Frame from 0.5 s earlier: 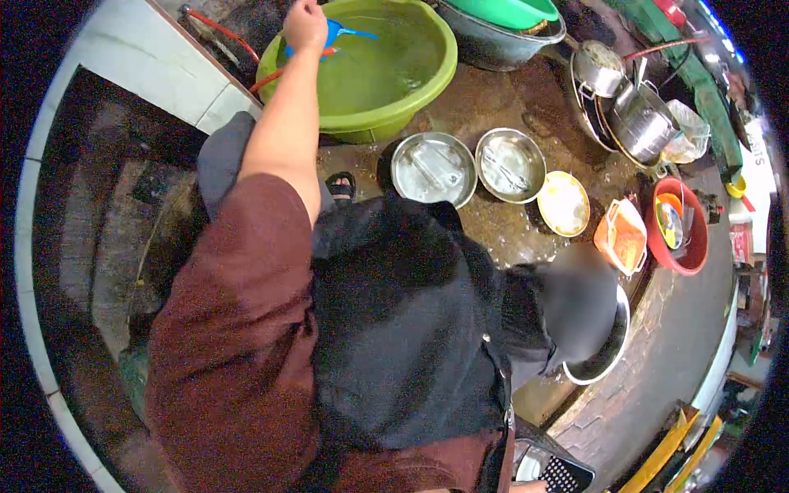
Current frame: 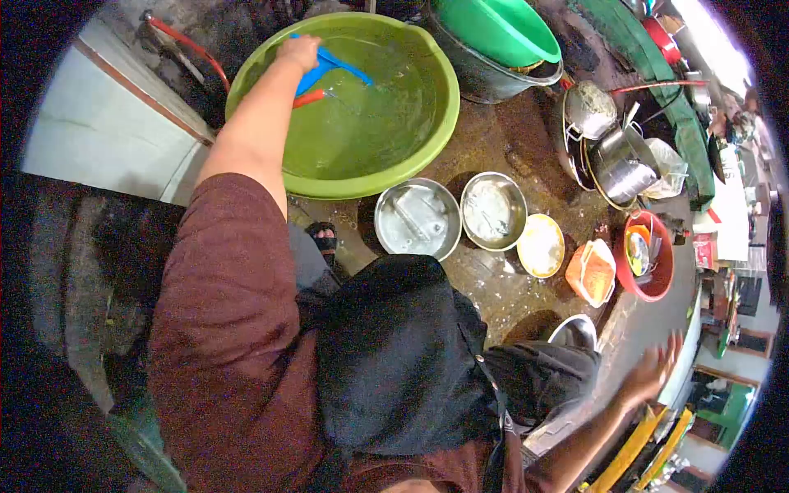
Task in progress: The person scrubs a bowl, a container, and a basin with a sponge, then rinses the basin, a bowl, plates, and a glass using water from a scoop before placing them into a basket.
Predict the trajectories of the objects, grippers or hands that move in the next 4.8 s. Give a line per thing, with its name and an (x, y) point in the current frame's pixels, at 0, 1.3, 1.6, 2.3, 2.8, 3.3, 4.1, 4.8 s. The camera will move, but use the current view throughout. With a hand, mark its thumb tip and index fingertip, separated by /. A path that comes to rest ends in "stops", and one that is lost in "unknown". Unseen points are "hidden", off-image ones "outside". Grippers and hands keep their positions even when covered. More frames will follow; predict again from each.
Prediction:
blue plastic water scoop: (320, 67) (381, 81) (445, 74) (534, 272) (495, 267) (514, 248) (560, 243) (447, 78)
red water hose: (223, 78) (213, 83) (214, 109) (265, 125) (256, 130) stops
clear drinking glass: (414, 217) (414, 217) (414, 217) (414, 217) (437, 229) (447, 241) (431, 98) hidden
left hand: (311, 61)/(317, 41) (324, 100)/(309, 101) (381, 58)/(366, 62) (445, 109)/(441, 109) (438, 240)/(446, 230) (466, 236)/(453, 213) (415, 75)/(426, 89) (349, 111)/(351, 121)
right hand: (659, 350)/(673, 336) (386, 107)/(406, 102) (455, 103)/(466, 109) (552, 302)/(552, 304) (519, 306)/(526, 299) (527, 295)/(540, 285) (554, 269)/(558, 268) (454, 140)/(455, 135)

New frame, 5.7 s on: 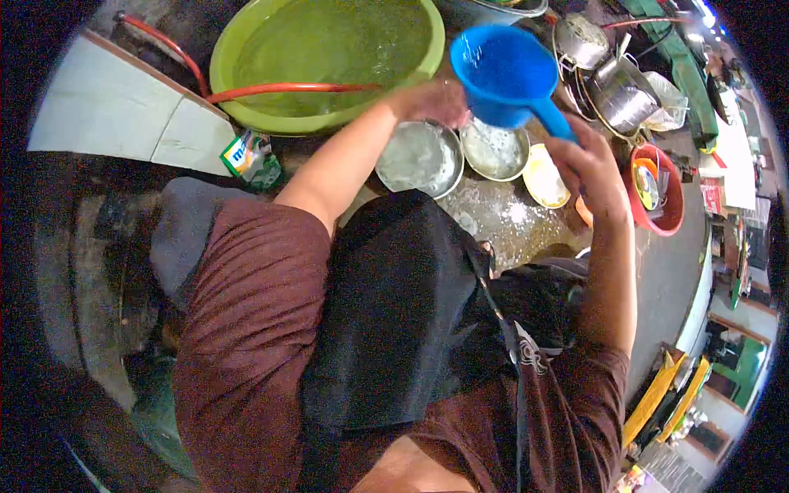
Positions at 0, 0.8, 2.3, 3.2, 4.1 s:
blue plastic water scoop: (505, 76) (518, 172) (615, 167) (585, 183) (559, 170)
wide stainless steel bowl: (419, 159) (436, 135) (352, 22) stops
smaller stainless steel bowl: (496, 148) (496, 148) (496, 148) (497, 146) (519, 65)
left hand: (457, 108)/(468, 113) (446, 165)/(446, 163) (491, 124)/(506, 102) (484, 179)/(491, 172) (498, 17)/(498, 27)
right hand: (555, 140)/(548, 126) (549, 217)/(550, 199) (622, 199)/(624, 200) (595, 212)/(599, 209) (566, 195)/(568, 189)

